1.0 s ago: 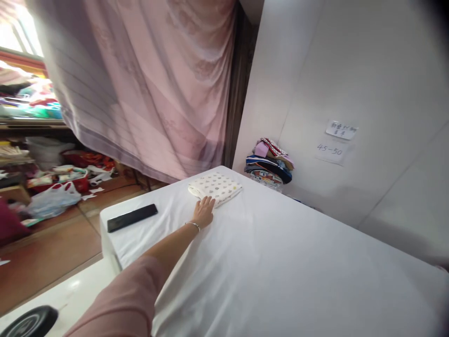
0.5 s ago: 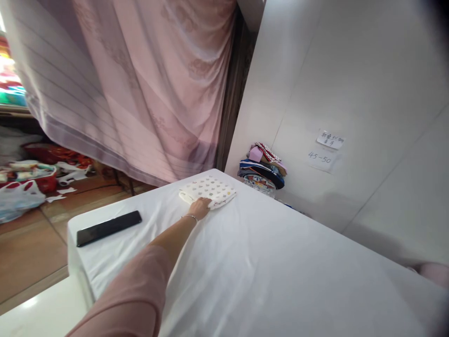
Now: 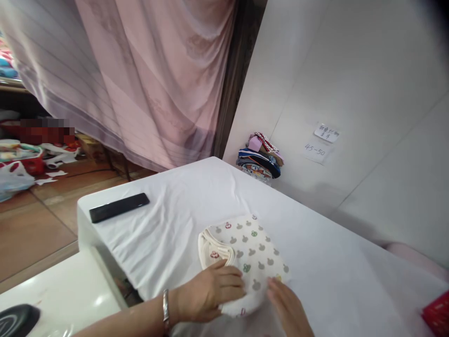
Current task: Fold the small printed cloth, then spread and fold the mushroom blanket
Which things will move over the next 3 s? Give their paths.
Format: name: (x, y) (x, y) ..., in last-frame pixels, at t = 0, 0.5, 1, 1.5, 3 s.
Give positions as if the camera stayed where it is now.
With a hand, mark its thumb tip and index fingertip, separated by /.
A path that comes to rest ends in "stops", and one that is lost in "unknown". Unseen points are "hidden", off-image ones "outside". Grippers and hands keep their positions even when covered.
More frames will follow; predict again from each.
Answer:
cream mushroom-print blanket: (243, 261) (236, 267) (269, 267) (268, 267) (277, 283)
left hand: (229, 310)/(244, 298) (207, 281)/(217, 250) (210, 277)/(231, 268) (229, 234)/(229, 227) (253, 244)/(250, 238)
right hand: (263, 332)/(272, 296) (269, 254)/(263, 247) (334, 299)/(331, 294) (314, 292)/(311, 286) outside

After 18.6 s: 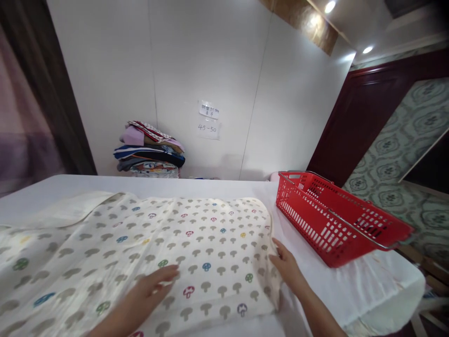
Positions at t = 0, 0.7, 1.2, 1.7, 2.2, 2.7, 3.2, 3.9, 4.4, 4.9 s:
cream mushroom-print blanket: (144, 255) (142, 252) (121, 253) (92, 277) (88, 278) (90, 273) (91, 267) (98, 261) (97, 260) (93, 266)
left hand: (173, 284)/(178, 273) (240, 225)/(244, 232) (209, 203)/(210, 202) (175, 221)/(176, 220) (190, 231)/(193, 223) (185, 229)/(193, 221) (196, 229)/(198, 223) (197, 223)/(202, 222) (192, 224)/(195, 221) (193, 232)/(198, 228)
right hand: (270, 255)/(271, 238) (257, 267)/(255, 246) (207, 314)/(201, 279) (187, 328)/(180, 315) (189, 226)/(190, 222) (200, 224)/(199, 225) (199, 227)/(199, 224) (201, 223)/(200, 222) (198, 229)/(193, 219) (212, 207)/(209, 213)

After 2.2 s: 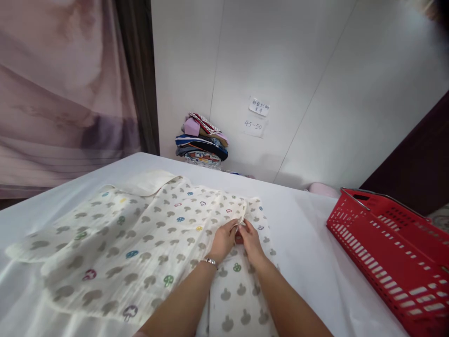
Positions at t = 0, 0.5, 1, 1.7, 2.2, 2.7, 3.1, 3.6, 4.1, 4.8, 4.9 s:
cream mushroom-print blanket: (160, 245) (162, 241) (165, 238) (172, 236) (172, 235) (169, 240) (165, 240) (163, 243) (166, 244) (170, 242) (170, 242)
left hand: (237, 228)/(240, 221) (233, 224)/(240, 218) (244, 228)/(246, 223) (248, 223)/(252, 224) (243, 223)/(245, 220) (246, 233)/(251, 231) (259, 257)/(271, 250) (262, 263)/(270, 261) (276, 274)/(282, 273) (274, 235)/(282, 234) (275, 231)/(281, 233)
right hand: (239, 224)/(238, 219) (249, 224)/(246, 224) (246, 227)/(246, 224) (251, 224)/(249, 223) (248, 230)/(243, 217) (264, 211)/(258, 216) (259, 224)/(258, 226) (277, 241)/(271, 229) (281, 263)/(278, 262) (292, 261)/(288, 262) (292, 262)/(287, 259)

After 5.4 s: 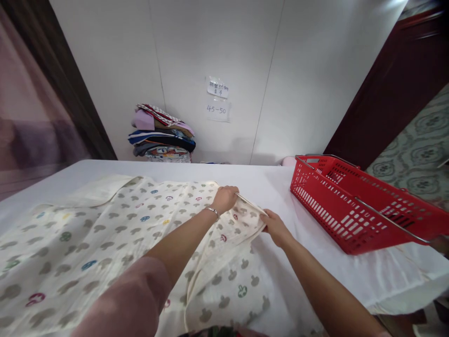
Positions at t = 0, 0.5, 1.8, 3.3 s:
cream mushroom-print blanket: (124, 243) (126, 244) (124, 245) (145, 243)
left hand: (234, 195)/(239, 196) (247, 199)/(255, 186) (249, 204)/(249, 205) (215, 163)/(212, 165)
right hand: (259, 215)/(258, 216) (253, 197)/(250, 196) (254, 203)/(247, 206) (284, 240)/(276, 231)

